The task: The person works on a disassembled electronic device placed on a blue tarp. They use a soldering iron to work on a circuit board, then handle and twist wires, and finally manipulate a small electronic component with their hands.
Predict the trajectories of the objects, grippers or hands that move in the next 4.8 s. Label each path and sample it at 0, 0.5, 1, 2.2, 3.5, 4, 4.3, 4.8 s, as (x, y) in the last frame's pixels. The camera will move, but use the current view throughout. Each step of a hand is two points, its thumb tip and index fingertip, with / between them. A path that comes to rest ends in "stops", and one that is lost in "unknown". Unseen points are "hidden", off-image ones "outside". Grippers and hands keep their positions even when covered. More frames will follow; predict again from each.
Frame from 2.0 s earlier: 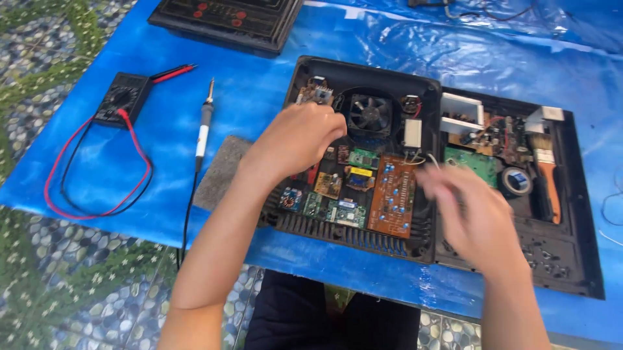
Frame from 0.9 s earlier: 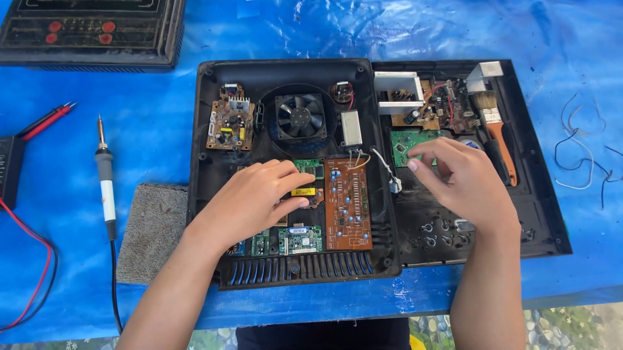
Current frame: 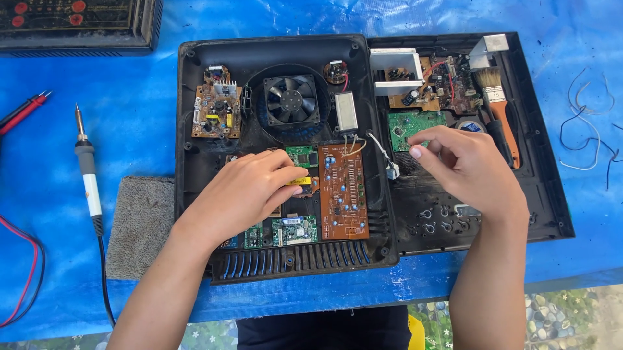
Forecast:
left hand: (297, 190)/(303, 179) (299, 193)/(308, 177) (298, 194)/(305, 179) (298, 193)/(304, 183) (302, 190)/(305, 160) (302, 188)/(306, 160) (300, 185)/(300, 164) (72, 155)/(71, 189)
right hand: (416, 151)/(409, 149) (410, 167)/(403, 150) (408, 165)/(403, 147) (410, 160)/(405, 146) (397, 171)/(395, 165) (436, 131)/(455, 158) (422, 134)/(449, 152) (430, 138)/(456, 166)

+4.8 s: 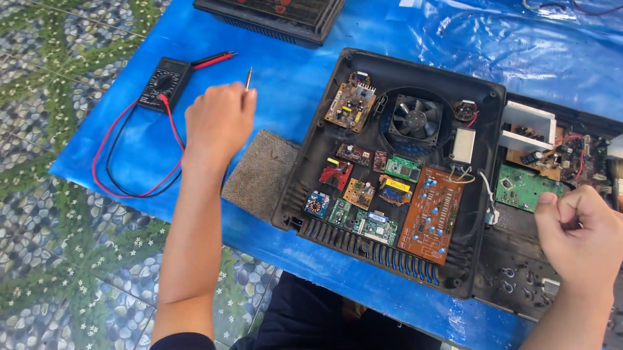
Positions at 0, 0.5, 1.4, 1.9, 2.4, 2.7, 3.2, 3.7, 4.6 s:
soldering iron with white and grey handle: (234, 117) (214, 90) (610, 92) (413, 126) (401, 127) (403, 124) (399, 121) (380, 134) (397, 154)
left hand: (256, 95)/(240, 118) (212, 114)/(206, 102) (217, 279)/(199, 151) (306, 215)/(294, 166) (325, 218)/(315, 170) (323, 216)/(315, 170) (327, 219)/(314, 167) (323, 214)/(315, 169) (324, 215)/(317, 169)
right hand: (550, 194)/(571, 230) (561, 195)/(575, 232) (509, 113)/(530, 132) (382, 137)/(382, 142) (374, 133)/(372, 137) (375, 129)/(374, 135) (373, 125)/(372, 134) (352, 140)/(351, 148) (368, 163)/(373, 176)

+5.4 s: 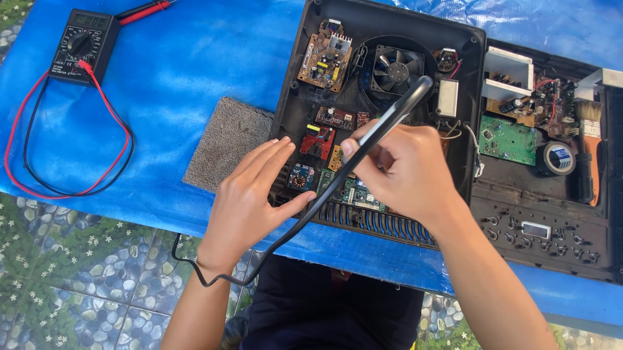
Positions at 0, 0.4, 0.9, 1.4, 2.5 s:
soldering iron with white and grey handle: (378, 131) (397, 141) (408, 156) (488, 139) (223, 158)
left hand: (312, 194)/(295, 144) (311, 195)/(294, 144) (312, 197)/(293, 145) (313, 198)/(295, 146) (198, 190)/(228, 164)
right hand: (347, 144)/(350, 155) (368, 152)/(371, 168) (380, 163)/(381, 170) (447, 133)/(442, 142) (250, 202)/(223, 133)

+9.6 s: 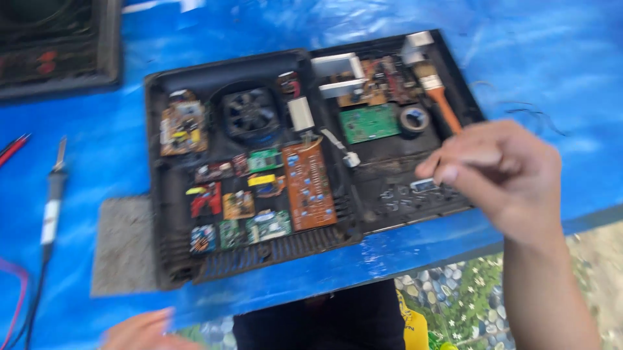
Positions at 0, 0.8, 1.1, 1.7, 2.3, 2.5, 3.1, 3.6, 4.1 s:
short black wire: (433, 180) (315, 330) (356, 318) outside outside outside outside outside outside
left hand: (178, 334)/(165, 321) (264, 332)/(274, 320) outside outside outside outside outside outside outside
right hand: (441, 167)/(442, 157) (340, 283)/(340, 274) (395, 275)/(387, 262) outside/(336, 349) outside outside outside outside outside

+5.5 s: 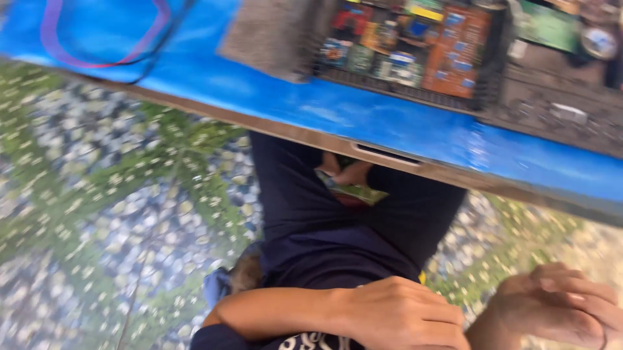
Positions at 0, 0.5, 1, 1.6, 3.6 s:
short black wire: hidden outside (483, 306) (556, 120) (444, 178)
left hand: (455, 346)/(461, 345) outside (479, 332)/(454, 334) (442, 90)/(436, 108) (436, 148)/(444, 152)
right hand: (598, 325)/(572, 298) (535, 312)/(528, 309) (522, 245)/(503, 252) outside/(608, 97) (448, 200)/(443, 190)

